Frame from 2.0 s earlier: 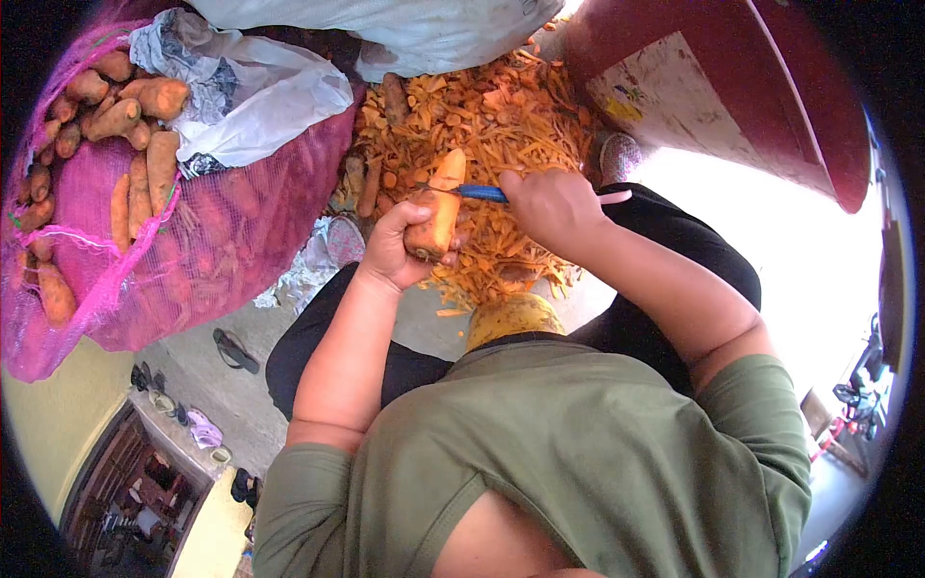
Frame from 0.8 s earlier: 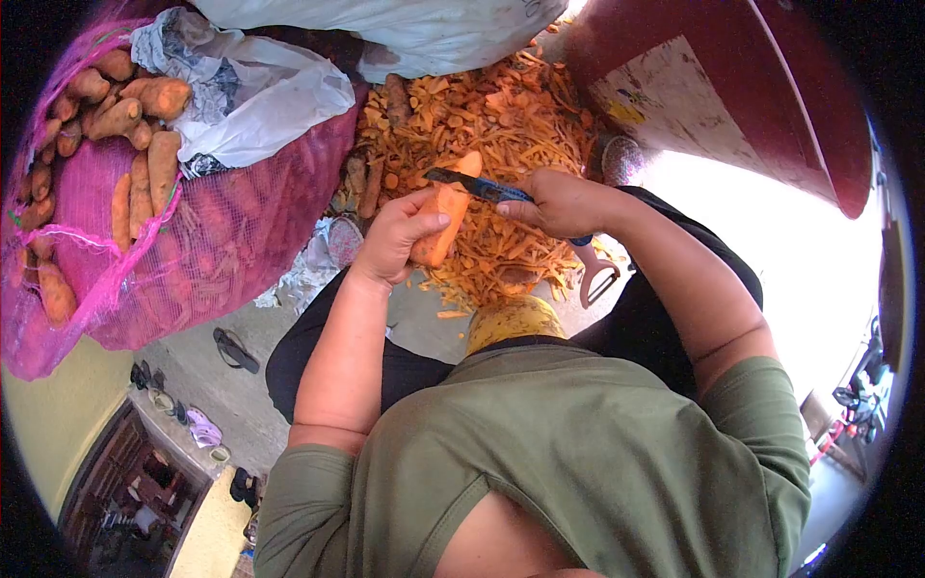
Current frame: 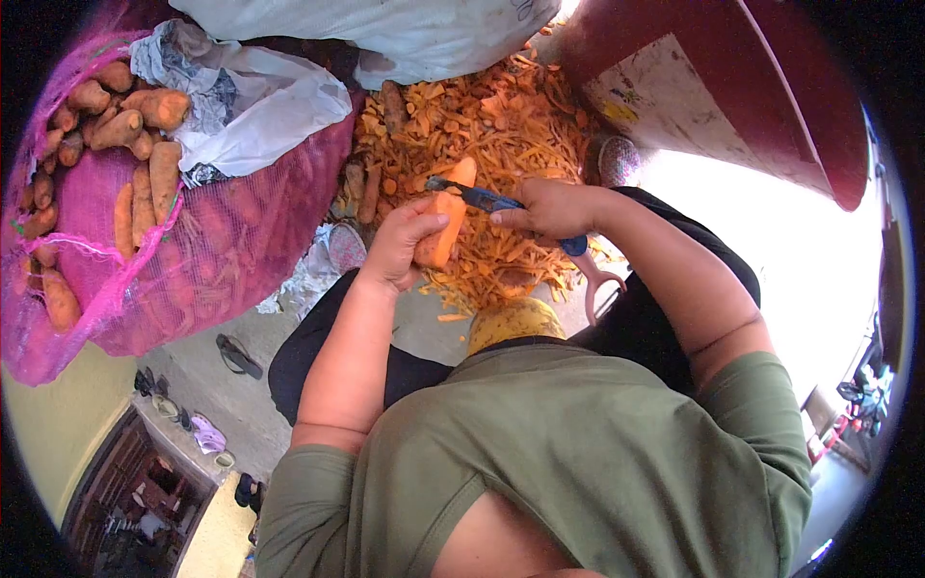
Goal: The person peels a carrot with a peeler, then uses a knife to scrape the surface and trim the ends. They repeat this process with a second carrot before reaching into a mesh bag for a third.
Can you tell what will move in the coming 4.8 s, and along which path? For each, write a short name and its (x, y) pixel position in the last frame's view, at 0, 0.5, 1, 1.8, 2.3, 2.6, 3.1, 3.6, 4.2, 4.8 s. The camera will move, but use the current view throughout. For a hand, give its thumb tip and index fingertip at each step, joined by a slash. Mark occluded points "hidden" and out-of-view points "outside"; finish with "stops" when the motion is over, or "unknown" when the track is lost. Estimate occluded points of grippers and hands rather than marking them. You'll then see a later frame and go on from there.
large orange carrot: (447, 212) (440, 203) (449, 199) (423, 193) (433, 199) (435, 200) (447, 199) (445, 200) (450, 199) (442, 236)
blue utility knife: (499, 204) (489, 211) (489, 208) (493, 198) (496, 183) (498, 194) (494, 196) (530, 118) (593, 41) (528, 98)
pink Y-shaped peeler: (594, 279) (601, 256) (608, 235) (592, 252) (582, 262) (591, 274) (577, 277) (552, 217) (498, 139) (501, 194)
left hand: (443, 212)/(455, 202) (441, 205)/(448, 196) (455, 206)/(456, 198) (426, 196)/(434, 185) (434, 205)/(441, 194) (437, 206)/(441, 198) (452, 203)/(450, 198) (448, 213)/(450, 200) (432, 191)/(455, 185) (420, 208)/(459, 207)
right hand: (492, 220)/(532, 228) (495, 227)/(521, 218) (518, 222)/(524, 217) (496, 214)/(525, 205) (488, 197)/(532, 213) (483, 203)/(535, 229) (480, 208)/(525, 219) (512, 131)/(536, 146) (544, 45)/(554, 53) (507, 144)/(537, 127)

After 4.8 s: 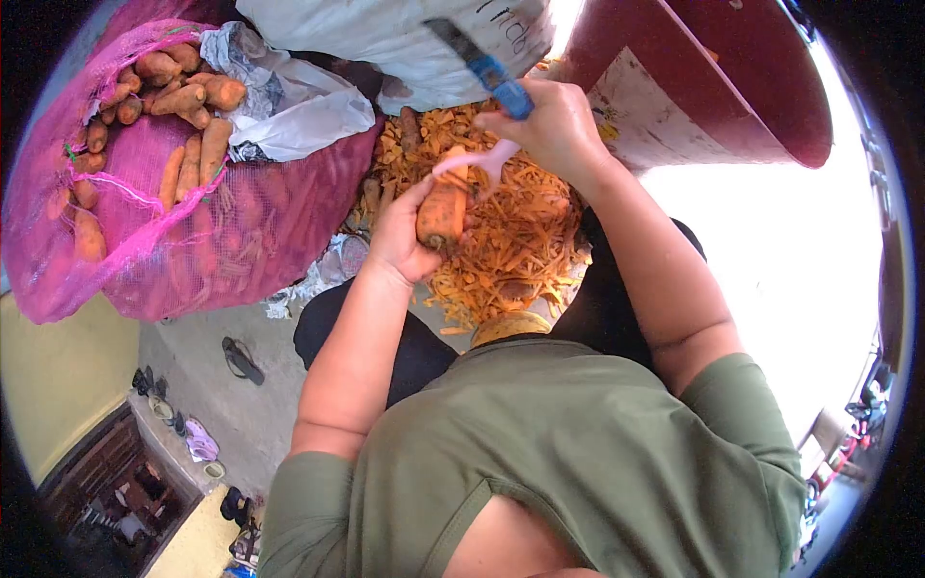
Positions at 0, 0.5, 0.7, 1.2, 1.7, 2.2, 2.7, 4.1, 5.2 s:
blue utility knife: (506, 91) (501, 60) (457, 104) (460, 97) (452, 116) (487, 66) (448, 119) (485, 74) (498, 66)
pink Y-shaped peeler: (488, 162) (491, 136) (467, 187) (466, 183) (467, 196) (484, 144) (469, 201) (485, 153) (501, 141)
left hand: (427, 177)/(458, 181) (426, 170)/(452, 173) (427, 180)/(450, 185) (430, 183)/(454, 182) (431, 181)/(457, 183) (431, 184)/(454, 184) (434, 179)/(461, 181) (436, 180)/(461, 187) (456, 204)/(460, 191)
right hand: (491, 123)/(514, 112) (485, 92)/(507, 95) (458, 124)/(481, 122) (453, 129)/(479, 129) (447, 141)/(467, 137) (475, 100)/(493, 103) (448, 145)/(469, 142) (476, 100)/(501, 102) (490, 91)/(516, 96)

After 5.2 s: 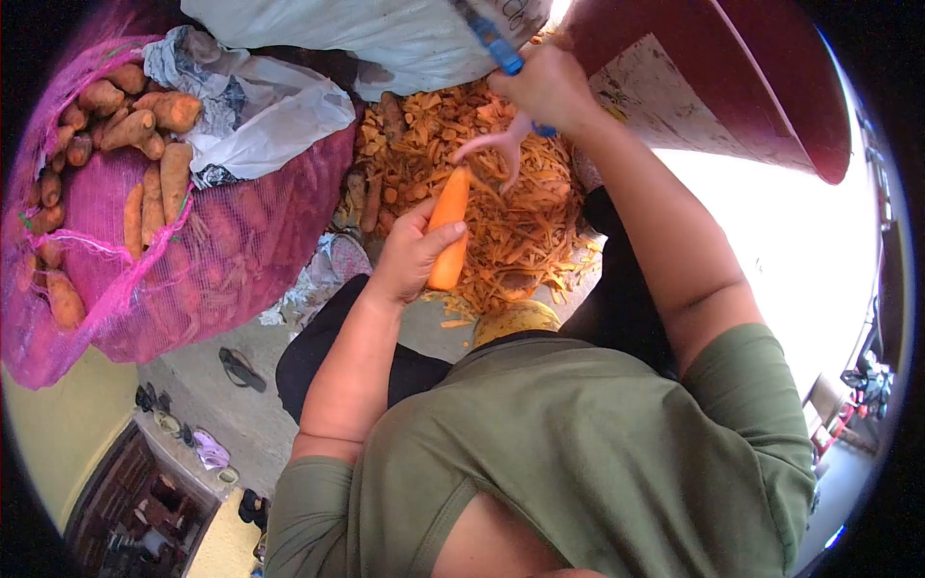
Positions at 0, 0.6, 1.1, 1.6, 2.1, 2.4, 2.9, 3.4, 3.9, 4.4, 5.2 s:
large orange carrot: (449, 227) (453, 232) (453, 235) (451, 238) (422, 219) (419, 218) (383, 204) (427, 210) (381, 164) (417, 190) (426, 191)
blue utility knife: (502, 52) (489, 58) (493, 62) (511, 42) (460, 150) (470, 173) (483, 132) (477, 74) (456, 154) (443, 153) (483, 187)
pink Y-shaped peeler: (507, 142) (487, 152) (497, 151) (506, 130) (509, 214) (514, 227) (521, 200) (472, 157) (462, 224) (481, 233) (503, 227)
left hand: (462, 225)/(463, 204) (458, 220)/(457, 194) (465, 230)/(470, 210) (473, 249)/(474, 216) (439, 208)/(434, 192) (441, 205)/(432, 192) (359, 174)/(389, 172) (410, 172)/(439, 176) (353, 166)/(357, 145) (430, 196)/(406, 145) (451, 204)/(437, 190)
right hand: (494, 83)/(523, 87) (479, 91)/(505, 95) (486, 90)/(514, 92) (490, 79)/(518, 86) (465, 173)/(503, 158) (492, 190)/(509, 185) (496, 153)/(514, 156) (463, 98)/(493, 98) (444, 181)/(447, 181) (456, 187)/(469, 169) (513, 197)/(515, 194)

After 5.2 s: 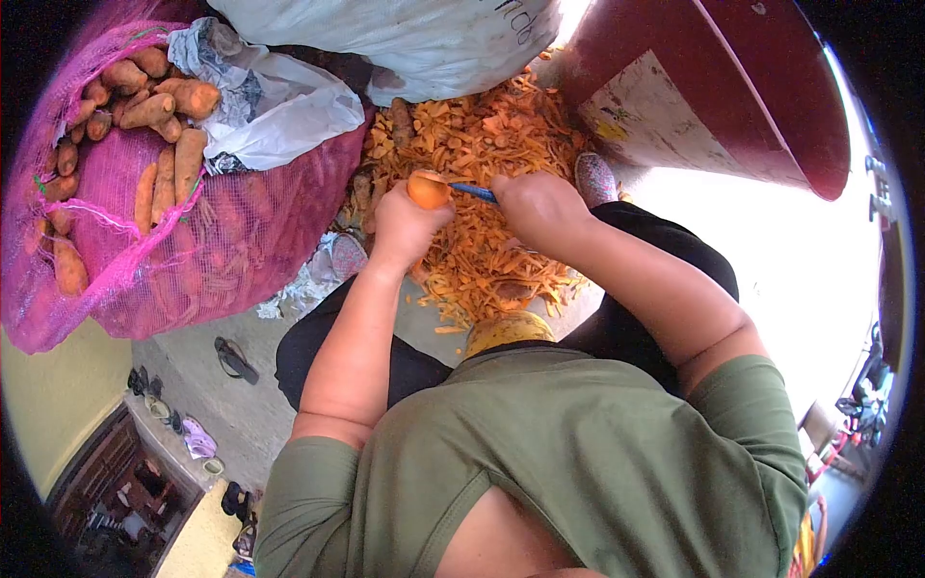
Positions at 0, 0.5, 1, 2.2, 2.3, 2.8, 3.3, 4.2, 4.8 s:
large orange carrot: (426, 194) (415, 220) (421, 221) (428, 198) (430, 198) (428, 217) (449, 217) (449, 229) (455, 229)
blue utility knife: (480, 192) (477, 187) (484, 189) (478, 186) (480, 187) (504, 157) (524, 67) (540, 63) (563, 57)
pink Y-shaped peeler: (497, 231) (509, 229) (515, 230) hidden hidden (530, 192) (504, 148) (511, 131) (532, 132)
left hand: (449, 207)/(437, 193) (433, 213)/(439, 202) (443, 217)/(446, 203) (451, 216)/(434, 203) (453, 217)/(437, 205) (454, 213)/(439, 181) (460, 245)/(451, 187) (435, 189)/(471, 203) (445, 186)/(484, 205)
right hand: (508, 203)/(511, 200) (505, 226)/(510, 188) (510, 196)/(512, 192) (502, 205)/(508, 180) (509, 194)/(512, 182) (521, 154)/(532, 146) (505, 111)/(531, 107) (523, 84)/(543, 88) (541, 80)/(565, 84)

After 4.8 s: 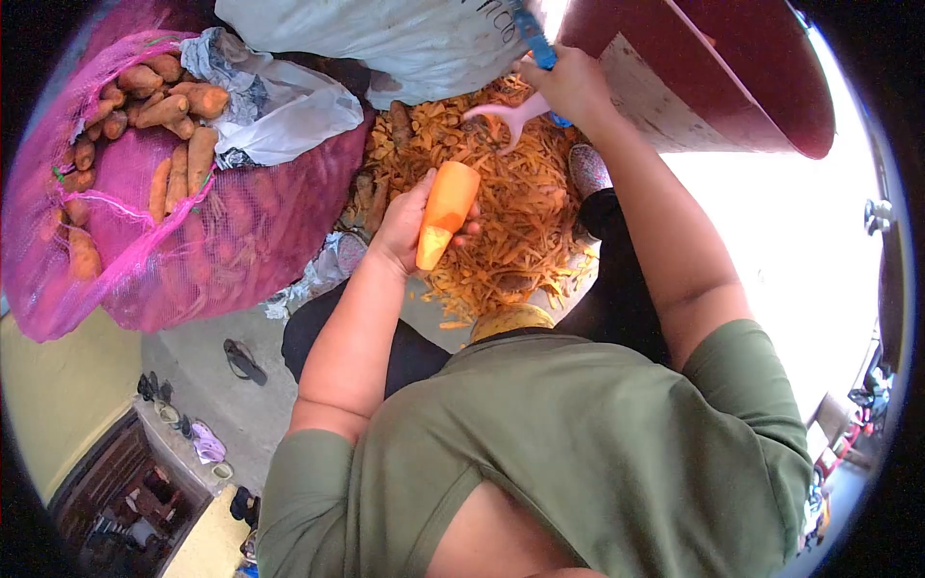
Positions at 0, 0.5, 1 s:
large orange carrot: (447, 211) (432, 173) (750, 39)
blue utility knife: (538, 46) (547, 145) (479, 159)
pink Y-shaped peeler: (515, 117) (546, 238) (517, 229)
left hand: (433, 168)/(471, 184) (425, 120)/(460, 131) (509, 61)/(514, 49)
right hand: (518, 68)/(542, 72) (544, 182)/(566, 171) (510, 190)/(518, 181)

